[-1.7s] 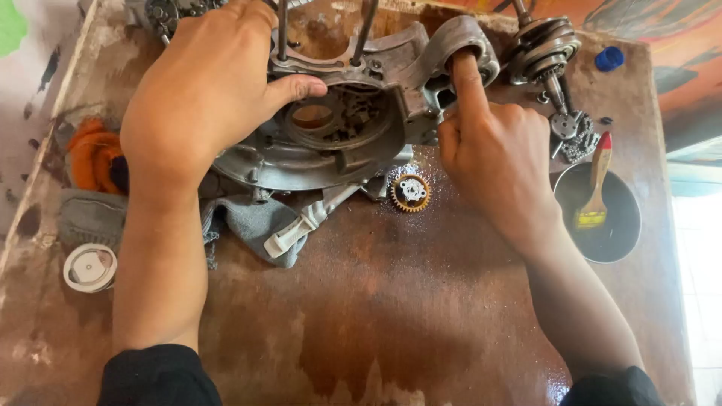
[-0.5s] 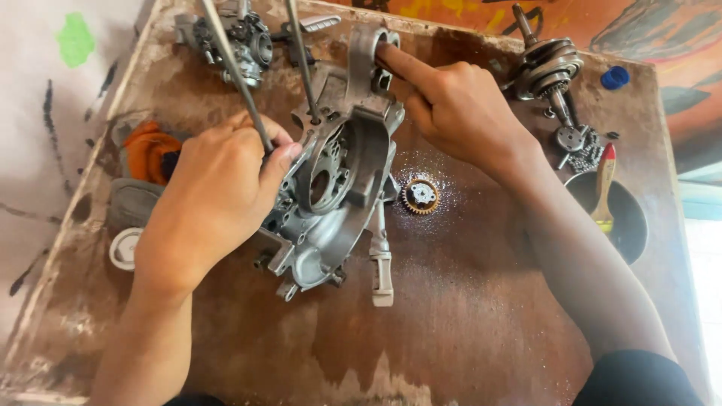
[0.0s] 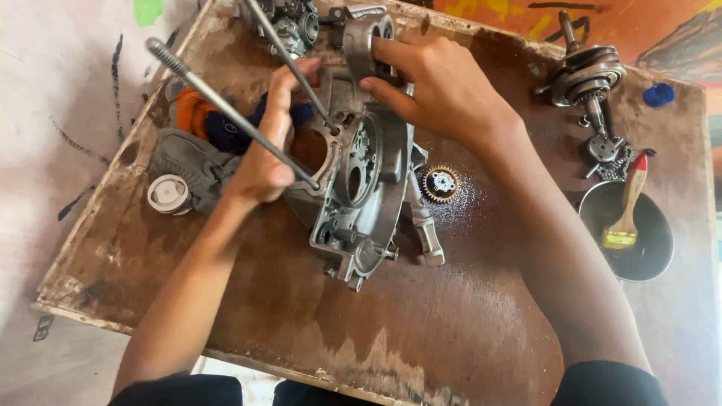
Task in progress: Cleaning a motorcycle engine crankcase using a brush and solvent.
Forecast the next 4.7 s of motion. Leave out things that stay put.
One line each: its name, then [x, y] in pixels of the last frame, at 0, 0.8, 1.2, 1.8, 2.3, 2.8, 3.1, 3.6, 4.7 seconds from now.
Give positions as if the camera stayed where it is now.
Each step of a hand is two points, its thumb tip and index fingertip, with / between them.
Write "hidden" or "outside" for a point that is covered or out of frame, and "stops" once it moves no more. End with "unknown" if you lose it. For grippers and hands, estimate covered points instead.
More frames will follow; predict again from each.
rolled piece of brown sandpaper: hidden [394, 52] [394, 63] [393, 63] [388, 44] [387, 63] [390, 42] [388, 46] [419, 63]
left hand: [283, 173]/[309, 66] [385, 74]/[402, 20] [393, 95]/[397, 27] [397, 102]/[408, 25] [398, 103]/[404, 28] [398, 102]/[403, 25] [398, 111]/[405, 27] [397, 112]/[398, 32] [397, 109]/[404, 32]
right hand: [366, 86]/[375, 52] [406, 68]/[387, 37] [412, 75]/[393, 52] [404, 77]/[391, 53] [405, 61]/[396, 48] [395, 73]/[389, 54] [405, 50]/[393, 26] [404, 59]/[392, 38] [394, 63]/[394, 47]

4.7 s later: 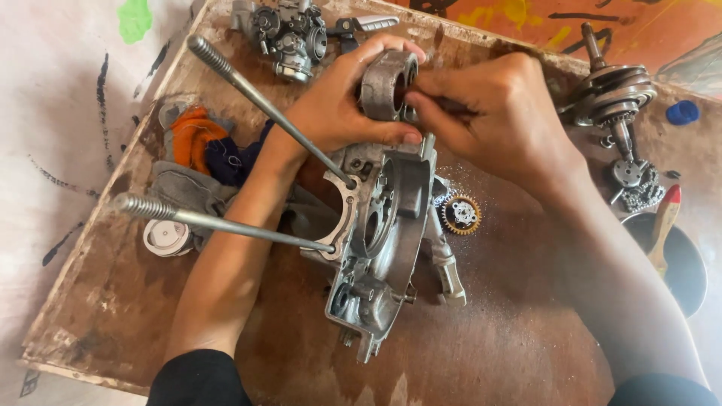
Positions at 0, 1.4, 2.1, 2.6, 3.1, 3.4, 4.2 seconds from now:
rolled piece of brown sandpaper: [446, 104] [451, 96] [418, 133] [453, 156] [423, 155] [434, 139] hidden
left hand: [418, 150]/[424, 63] [407, 161]/[422, 62] [409, 152]/[415, 63] [411, 153]/[414, 66] [407, 156]/[415, 66] [402, 161]/[419, 63] [413, 161]/[422, 72]
right hand: [417, 103]/[417, 85] [426, 92]/[430, 78] [435, 147]/[408, 112] [461, 179]/[455, 141] [432, 176]/[424, 131] [444, 154]/[430, 118] unknown

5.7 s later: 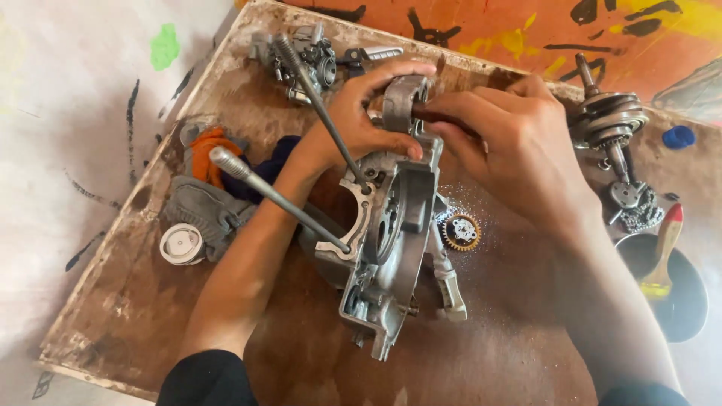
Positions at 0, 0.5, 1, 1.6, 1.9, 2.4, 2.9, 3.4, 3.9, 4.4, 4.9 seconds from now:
rolled piece of brown sandpaper: [438, 116] [434, 105] [457, 122] [458, 120] [455, 118] [452, 112] [448, 110] [441, 123] [433, 102] [452, 106] [456, 125]
right hand: [439, 128]/[439, 110] [433, 117]/[427, 102] [433, 115]/[440, 107] [429, 117]/[442, 105] [426, 111]/[438, 103] [426, 110]/[439, 102] [426, 122]/[425, 97] [426, 116]/[434, 111] [422, 107]/[426, 96] [425, 112]/[430, 104] [431, 119]/[437, 116]

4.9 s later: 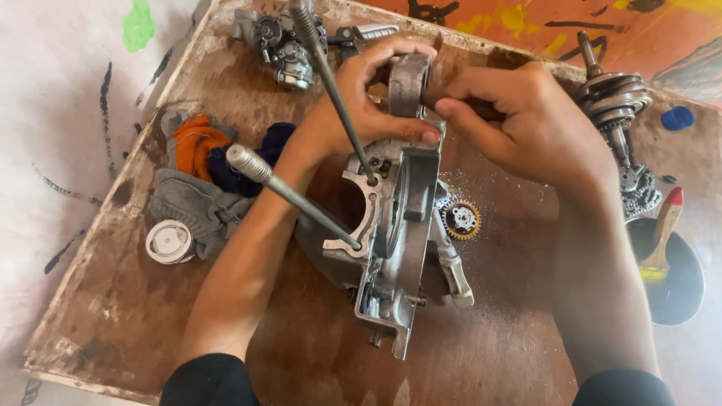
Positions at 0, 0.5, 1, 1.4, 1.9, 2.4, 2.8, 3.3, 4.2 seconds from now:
rolled piece of brown sandpaper: [468, 107] [456, 100] [506, 88] [459, 111] [464, 111] [460, 105] [465, 112] [455, 109] [456, 114]
left hand: [432, 142]/[432, 55] [431, 143]/[432, 57] [427, 150]/[430, 62] [427, 159]/[431, 68] stops
right hand: [442, 101]/[448, 97] [442, 96]/[447, 86] [494, 98]/[495, 93] [440, 112]/[452, 105] [437, 119]/[444, 113] [440, 110]/[445, 106] [440, 116]/[439, 108] [433, 114]/[439, 109] [449, 123]/[451, 108]

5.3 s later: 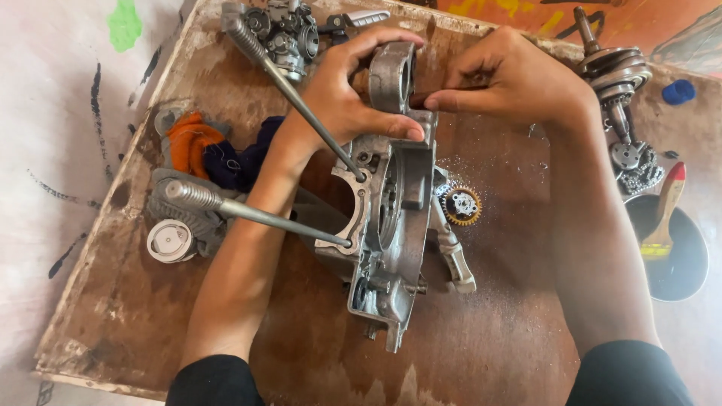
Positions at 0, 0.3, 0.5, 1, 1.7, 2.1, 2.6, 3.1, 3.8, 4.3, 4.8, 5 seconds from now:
rolled piece of brown sandpaper: [434, 99] [450, 77] [436, 88] [430, 86] [426, 90] [465, 91] [448, 93] [670, 229] [647, 266] [544, 176] [419, 123] [425, 121]
left hand: [417, 147]/[416, 48] [415, 136]/[413, 46] [414, 138]/[414, 45] [413, 141]/[408, 49] [411, 137]/[403, 40] [411, 144]/[406, 47] [409, 145]/[406, 59] [406, 148]/[413, 53] [397, 164]/[404, 71] [401, 164]/[408, 70] stops
right hand: [432, 108]/[451, 102] [423, 96]/[449, 89] [414, 94]/[433, 89] [416, 95]/[427, 85] [416, 95]/[428, 80] [454, 102]/[479, 95] [457, 111]/[445, 89] [645, 226]/[643, 208] [638, 270]/[630, 261] [554, 185]/[554, 160] [442, 131]/[416, 111] [452, 135]/[421, 118]

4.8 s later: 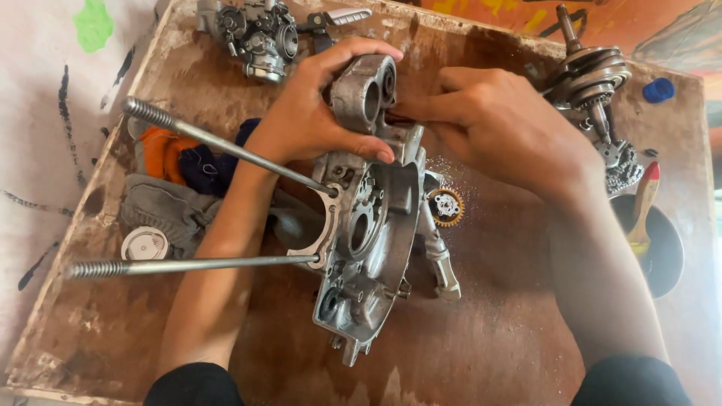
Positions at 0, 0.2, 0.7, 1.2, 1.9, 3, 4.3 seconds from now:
silver engine crankcase half with two long studs: [363, 212] [364, 209] [361, 214] [364, 211] [364, 212] [344, 201] [370, 179]
rolled piece of brown sandpaper: [406, 118] [413, 115] [451, 130] [495, 152] [451, 167] [455, 238] [599, 266]
left hand: [389, 164]/[394, 61] [391, 160]/[395, 60] [387, 168]/[397, 61] [386, 168]/[395, 60] [374, 176]/[413, 72] [329, 314]/[282, 267] [286, 211]/[291, 196]
right hand: [431, 126]/[403, 105] [442, 131]/[409, 113] [484, 137]/[449, 120] [501, 166]/[491, 162] [417, 205]/[437, 180] [450, 257]/[461, 208] [596, 273]/[601, 257]

